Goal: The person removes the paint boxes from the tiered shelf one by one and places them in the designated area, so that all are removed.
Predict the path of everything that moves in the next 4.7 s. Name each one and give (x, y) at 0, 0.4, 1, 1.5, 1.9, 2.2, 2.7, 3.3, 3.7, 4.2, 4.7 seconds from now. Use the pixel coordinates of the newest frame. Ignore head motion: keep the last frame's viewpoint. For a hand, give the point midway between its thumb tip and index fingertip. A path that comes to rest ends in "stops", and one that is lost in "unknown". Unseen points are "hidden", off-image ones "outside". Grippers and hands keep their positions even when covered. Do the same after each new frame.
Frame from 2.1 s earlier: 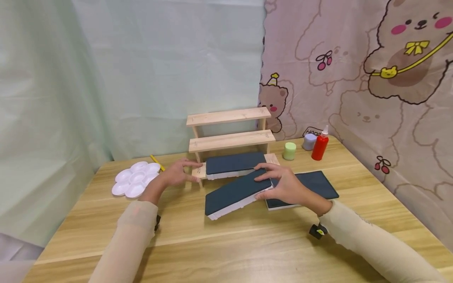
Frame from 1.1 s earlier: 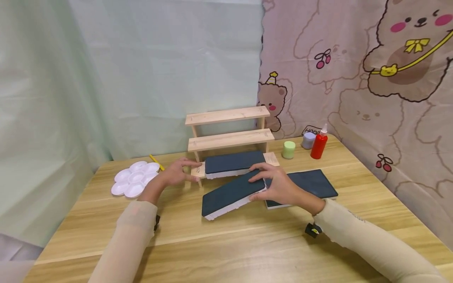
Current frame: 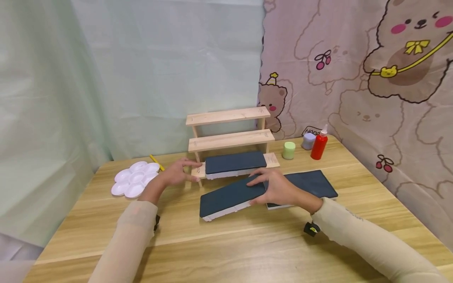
right hand: (241, 195) (241, 197) (240, 199) (238, 200) (237, 201) (238, 201) (239, 202) (240, 203) (242, 197) (243, 178) (245, 168)

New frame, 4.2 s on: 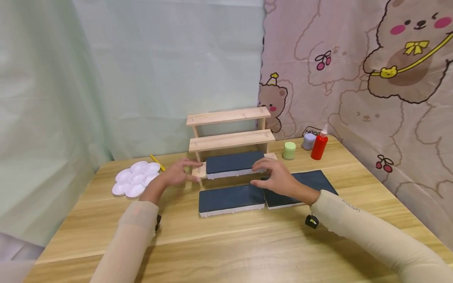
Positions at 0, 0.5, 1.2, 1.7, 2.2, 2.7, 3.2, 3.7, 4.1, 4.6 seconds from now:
dark teal lidded paint box: (236, 164) (236, 164) (236, 164) (237, 164) (237, 165) (236, 164) (235, 165) (234, 168) (233, 171) (232, 179)
right hand: (244, 178) (245, 168) (245, 164) (242, 164) (243, 165) (243, 166) (243, 166) (242, 168) (242, 171) (241, 178)

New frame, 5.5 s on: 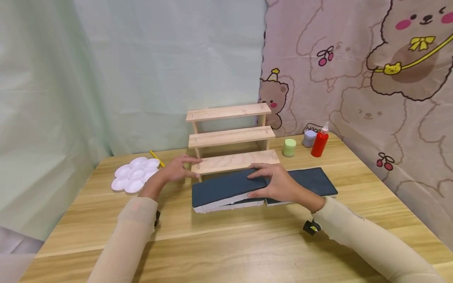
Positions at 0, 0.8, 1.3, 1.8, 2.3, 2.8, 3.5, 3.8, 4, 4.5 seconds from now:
dark teal lidded paint box: (229, 190) (230, 206) (233, 216) (234, 226) (235, 226) (235, 225) stops
right hand: (241, 189) (243, 205) (244, 214) (246, 223) (247, 224) (245, 226) (244, 226) (243, 227) (244, 225) (245, 193)

